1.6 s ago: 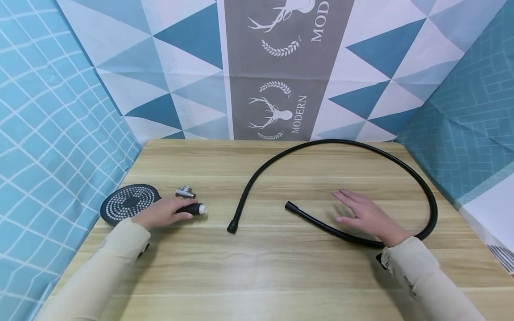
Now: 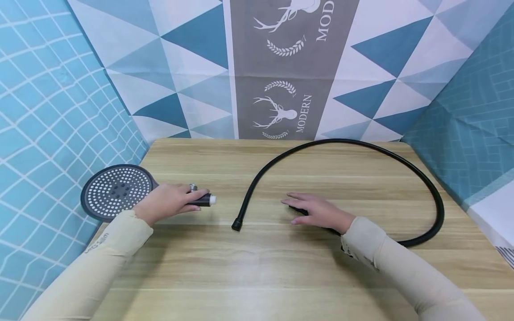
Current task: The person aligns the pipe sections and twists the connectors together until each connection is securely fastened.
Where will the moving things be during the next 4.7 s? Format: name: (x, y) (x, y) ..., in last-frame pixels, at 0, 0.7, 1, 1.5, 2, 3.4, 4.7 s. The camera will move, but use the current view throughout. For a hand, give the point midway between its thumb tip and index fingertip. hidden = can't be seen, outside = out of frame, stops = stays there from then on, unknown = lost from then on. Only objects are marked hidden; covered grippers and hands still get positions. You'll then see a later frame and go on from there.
black handheld shower head: (127, 193) (120, 191) (119, 191) (119, 191) (120, 190) (119, 172) (135, 131)
left hand: (196, 202) (193, 201) (192, 202) (192, 202) (193, 202) (200, 193) (225, 159)
right hand: (283, 214) (242, 221) (235, 223) (230, 225) (235, 229) (245, 198) (266, 165)

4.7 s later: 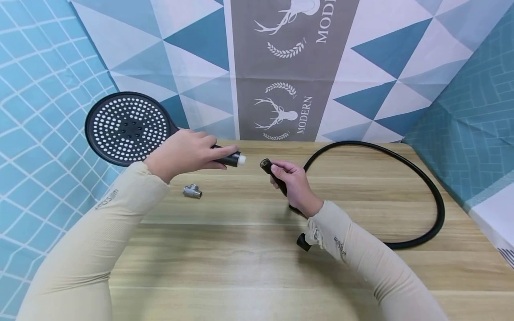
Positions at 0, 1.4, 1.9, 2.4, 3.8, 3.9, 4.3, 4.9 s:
black handheld shower head: (137, 131) (147, 132) (147, 132) (147, 132) (141, 141) stops
left hand: (225, 159) (230, 172) (229, 172) (229, 175) (224, 181) stops
right hand: (265, 165) (253, 176) (251, 177) (249, 177) (241, 187) (241, 187) (243, 185) (243, 183)

